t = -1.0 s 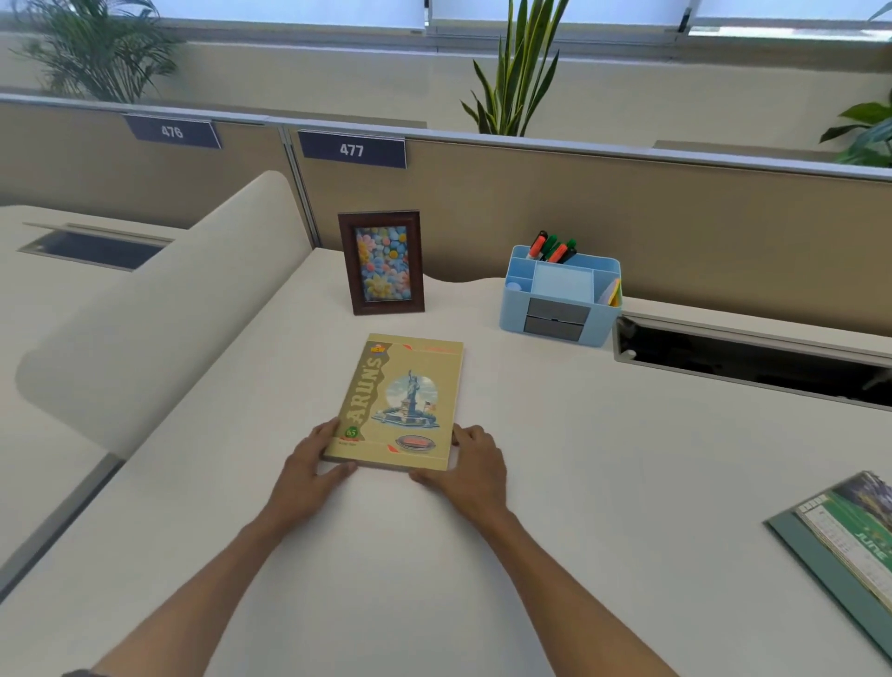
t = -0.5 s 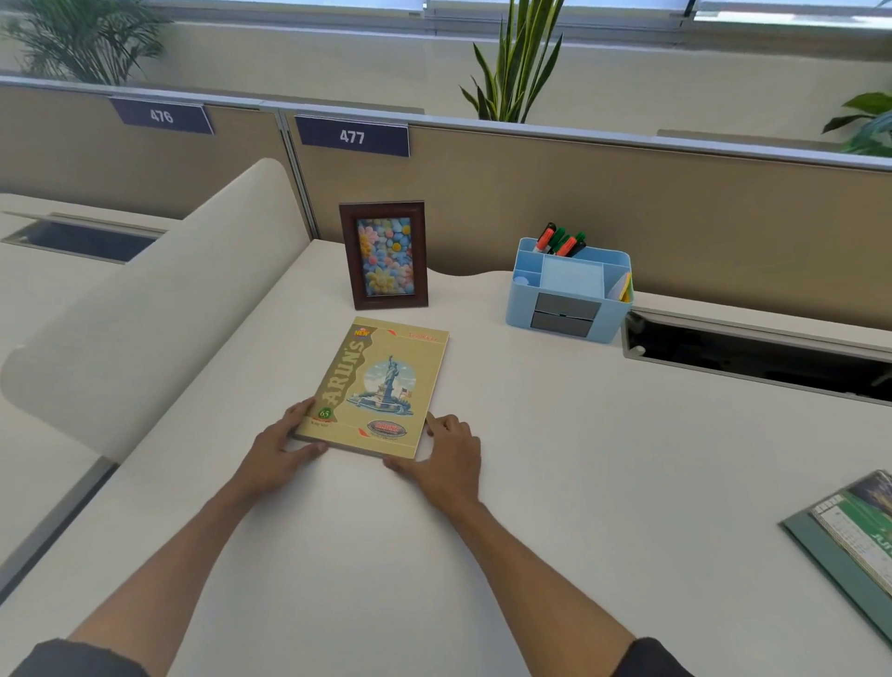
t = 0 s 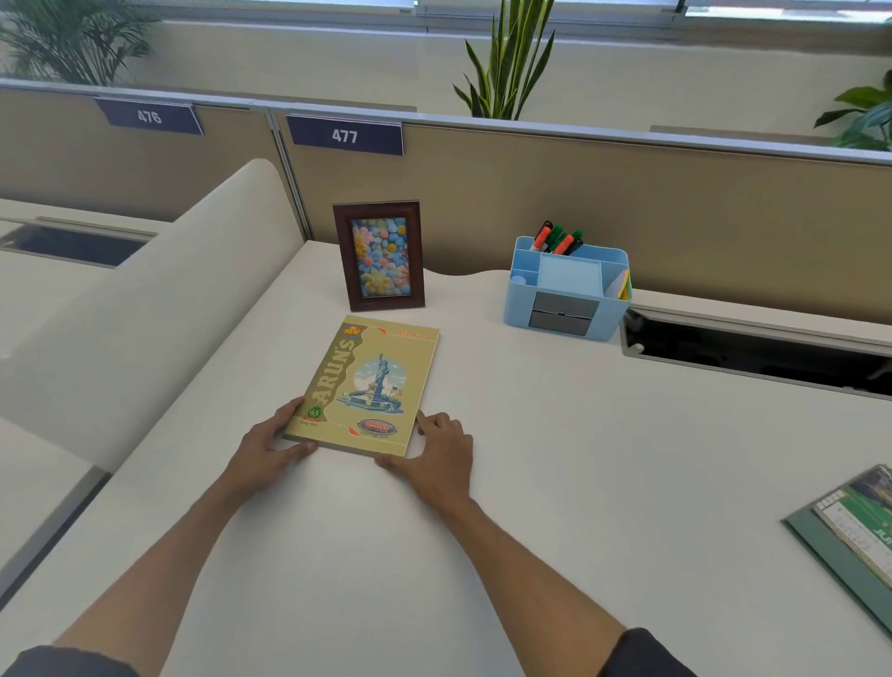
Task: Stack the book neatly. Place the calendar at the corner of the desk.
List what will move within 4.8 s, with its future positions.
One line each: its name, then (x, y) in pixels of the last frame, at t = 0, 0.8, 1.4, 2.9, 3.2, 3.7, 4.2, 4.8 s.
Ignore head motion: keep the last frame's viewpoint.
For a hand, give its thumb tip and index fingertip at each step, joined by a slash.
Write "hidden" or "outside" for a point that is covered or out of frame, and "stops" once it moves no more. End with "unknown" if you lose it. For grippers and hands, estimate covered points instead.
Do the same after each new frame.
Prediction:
green spiral desk calendar: (856, 537) (856, 537) (856, 537) outside outside outside outside outside
left hand: (316, 449)/(308, 400) (305, 445)/(309, 401) (320, 440)/(272, 402) (882, 534)/(838, 518) outside outside outside outside
right hand: (372, 454)/(407, 415) (374, 456)/(408, 419) (414, 491)/(457, 429) outside outside outside outside outside

